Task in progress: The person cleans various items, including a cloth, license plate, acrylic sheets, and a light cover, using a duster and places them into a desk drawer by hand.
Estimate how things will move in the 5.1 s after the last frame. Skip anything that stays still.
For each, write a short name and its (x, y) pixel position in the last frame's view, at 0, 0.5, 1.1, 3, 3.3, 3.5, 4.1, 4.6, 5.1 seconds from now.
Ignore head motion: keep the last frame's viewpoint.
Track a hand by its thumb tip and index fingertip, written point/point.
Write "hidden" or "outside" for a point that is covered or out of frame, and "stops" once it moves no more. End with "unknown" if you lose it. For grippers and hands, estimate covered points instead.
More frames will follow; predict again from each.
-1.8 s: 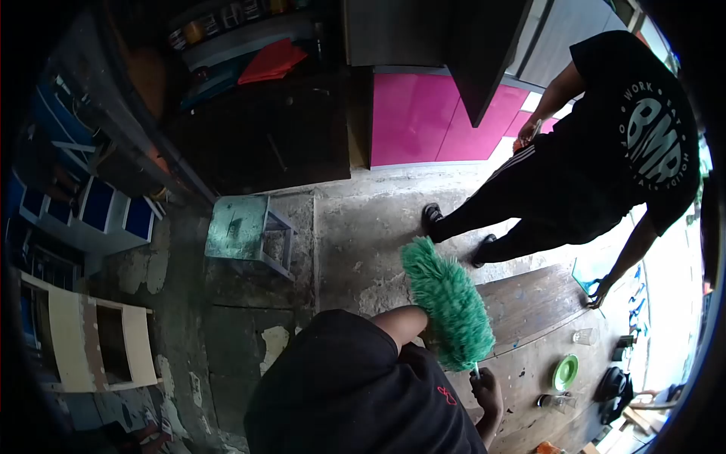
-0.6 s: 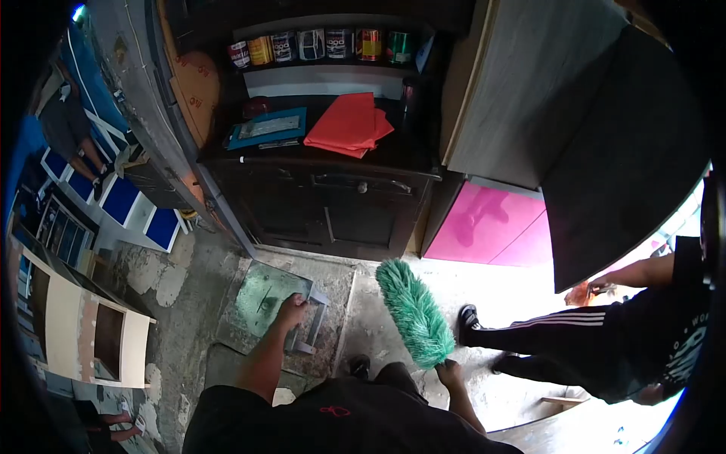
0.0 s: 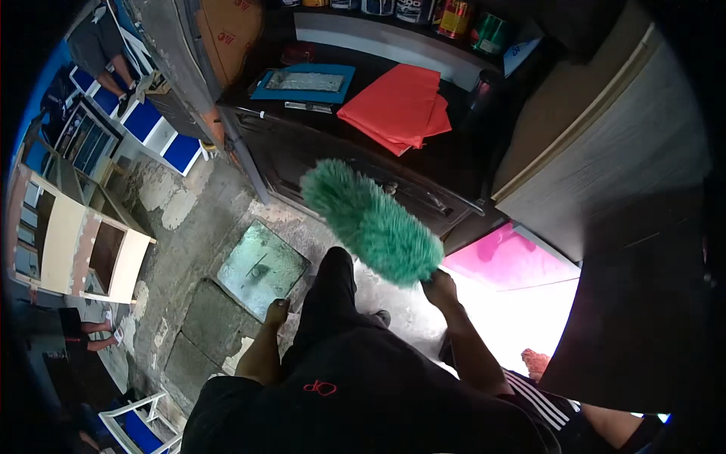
green fluffy duster: (374, 225) (343, 159) (330, 160) (435, 240) (402, 184) (396, 159) (402, 151) (427, 172) (399, 171)
folded red cloth: (397, 108) (397, 108) (397, 108) (393, 124) (386, 152) (382, 152) (373, 153) (381, 145) (374, 144)
dark wooden drawer: (408, 195) (408, 195) (408, 187) (321, 195) stops
left hand: (287, 299)/(285, 302) (262, 251)/(260, 257) (267, 232)/(264, 224) (366, 115)/(376, 112) (364, 121)/(371, 121) (365, 122)/(368, 113) (360, 121)/(361, 112) stops
right hand: (421, 279)/(428, 277) (388, 206)/(392, 201) (373, 211)/(380, 206) (376, 322)/(392, 317) (406, 267)/(421, 260) (411, 240)/(421, 232) (411, 221)/(423, 219) (418, 246)/(424, 245) (417, 237)/(427, 241)

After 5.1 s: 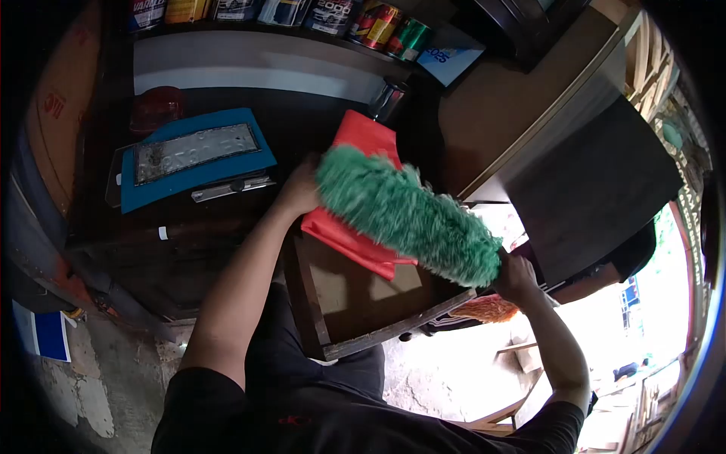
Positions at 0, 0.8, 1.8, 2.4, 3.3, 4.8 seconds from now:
green fluffy duster: (408, 216) (446, 157) (408, 203) (416, 207) (399, 191) (409, 201)
right hand: (498, 261)/(501, 258) (465, 270)/(467, 265) (429, 283)/(441, 276) (434, 280)/(446, 275) (428, 279)/(437, 267) (435, 279)/(446, 271)

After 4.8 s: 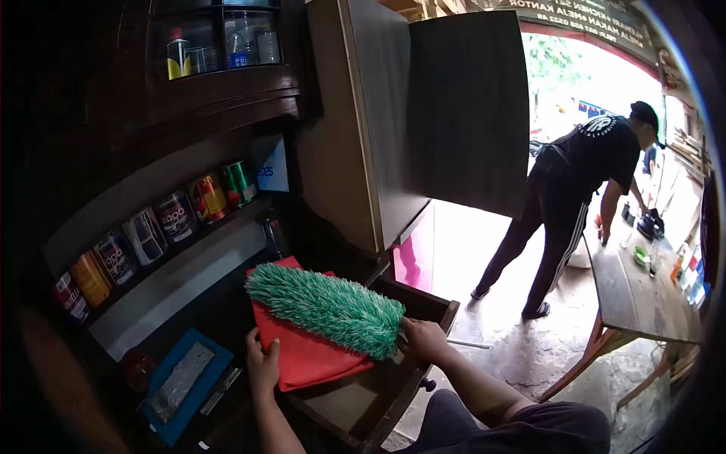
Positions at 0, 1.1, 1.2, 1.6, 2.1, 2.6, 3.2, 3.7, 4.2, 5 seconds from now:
green fluffy duster: (327, 309) (324, 300) (325, 302) (326, 305) (334, 314) (340, 310) (443, 259) (369, 284) (348, 310) (424, 284)
folded red cloth: (309, 337) (288, 345) (288, 344) (291, 343) (309, 340) (303, 331) (331, 304) (306, 303) (301, 305) (322, 301)
left hand: (275, 339)/(259, 328) (273, 343)/(253, 331) (272, 343)/(253, 332) (272, 340)/(254, 329) (273, 335)/(262, 327) (268, 320)/(259, 309) (317, 344)/(308, 310) (305, 338)/(272, 320) (303, 341)/(269, 319) (301, 341)/(287, 322)
right hand: (398, 340)/(403, 326) (398, 340)/(392, 329) (397, 339)/(392, 329) (399, 342)/(395, 326) (399, 336)/(404, 326) (416, 325)/(416, 316) (479, 333)/(474, 326) (424, 321)/(426, 311) (424, 328)/(423, 318) (491, 329)/(487, 322)

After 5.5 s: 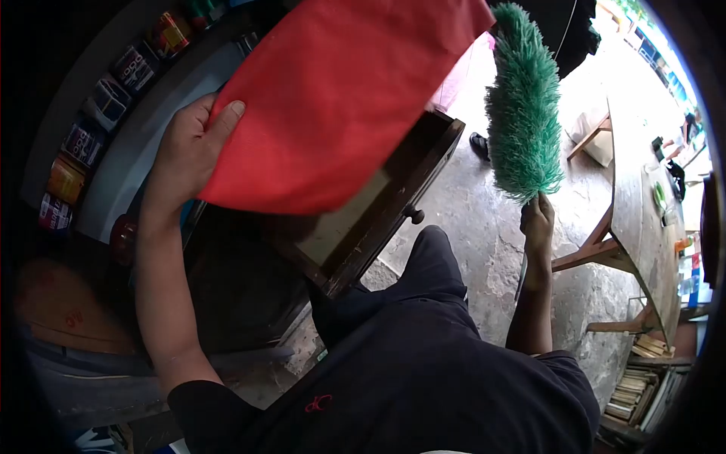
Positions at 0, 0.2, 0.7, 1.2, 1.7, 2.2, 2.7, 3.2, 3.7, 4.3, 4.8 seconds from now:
green fluffy duster: (524, 108) (523, 108) (494, 127) (488, 129) (474, 125) (477, 125) (478, 114) (477, 113) (276, 141) (293, 193) (320, 175)
folded red cloth: (335, 102) (386, 157) (362, 175) (331, 175) (318, 175) stops
black license plate: (158, 233) (158, 233) (158, 233) (158, 233) (158, 233) (158, 233) (160, 226) (146, 226) (141, 212) (189, 186) (202, 153)
left hand: (250, 108)/(254, 121) (293, 152)/(304, 163) (304, 174)/(296, 182) (293, 154)/(287, 151) (327, 222)/(325, 179) (331, 218)/(332, 203) (157, 263)/(130, 241) (144, 258)/(123, 248) (116, 250)/(141, 208) (160, 231)/(198, 197) (208, 222)/(166, 196)
right hand: (533, 192)/(525, 195) (525, 190)/(517, 195) (506, 204)/(499, 207) (502, 205)/(496, 211) (496, 198)/(492, 208) (500, 202)/(495, 210) (505, 197)/(500, 199) (506, 198)/(502, 198) (439, 215)/(427, 202) (452, 204)/(430, 181) (498, 189)/(471, 159)

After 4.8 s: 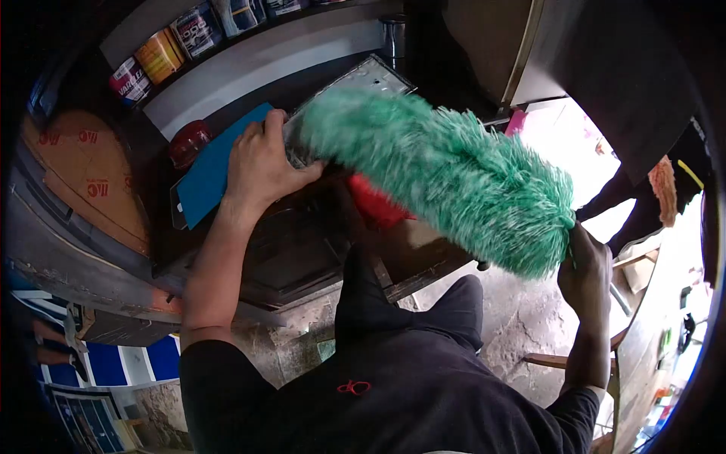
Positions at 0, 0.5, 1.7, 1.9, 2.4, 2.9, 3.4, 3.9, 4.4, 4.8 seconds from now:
green fluffy duster: (442, 179) (458, 124) (531, 134) (598, 173) (590, 192) (588, 170) (569, 153) (571, 156) (565, 149) (559, 147)
black license plate: (349, 104) (270, 86) (387, 118) (440, 177) (456, 224) (464, 230) stops
blue-backed acrylic sheet: (216, 165) (216, 165) (216, 165) (216, 165) (216, 165) (216, 165) (230, 149) (230, 147) (227, 136) (223, 139)
left hand: (322, 166)/(295, 121) (245, 120)/(291, 105) (351, 170)/(326, 114) (408, 213)/(387, 160) (439, 239)/(440, 205) (386, 162)/(377, 145) (215, 205)/(200, 168) (200, 205)/(196, 159) (193, 203)/(182, 164) (190, 198)/(184, 175)
right hand: (572, 252)/(564, 221) (534, 266)/(530, 238) (578, 251)/(577, 233) (596, 260)/(596, 248) (583, 281)/(580, 277) (580, 283)/(579, 281) (580, 277)/(581, 271) (577, 277)/(579, 271) (578, 276)/(579, 271) (575, 272)/(577, 266)

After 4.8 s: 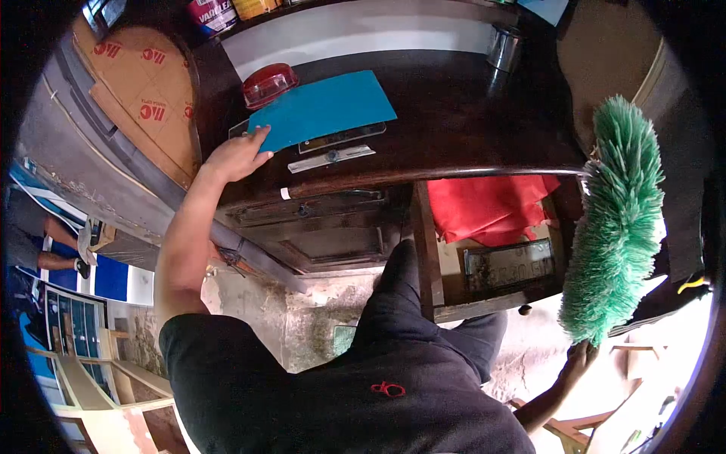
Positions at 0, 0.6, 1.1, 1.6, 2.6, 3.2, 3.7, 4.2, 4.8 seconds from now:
green fluffy duster: (615, 224) (611, 217) (599, 207) (518, 202) (523, 184) (505, 202) (560, 162) (532, 146) (497, 202)
blue-backed acrylic sheet: (322, 109) (338, 73) (396, 48) (501, 132) (475, 168) (471, 170) (470, 171) (467, 166) (474, 164)
left hand: (268, 154)/(265, 128) (277, 107)/(264, 100) (315, 51)/(294, 49) (411, 133)/(415, 134) (402, 170)/(417, 174) (380, 202)/(426, 201) (391, 206)/(431, 213) (392, 214)/(428, 207) (404, 219)/(429, 210)
right hand: (587, 338)/(591, 333) (586, 337)/(589, 334) (579, 332)/(587, 320) (593, 315)/(598, 286) (601, 262)/(603, 256) (605, 266)/(604, 262) (609, 235)/(612, 234) (595, 220)/(598, 214) (608, 244)/(610, 237)

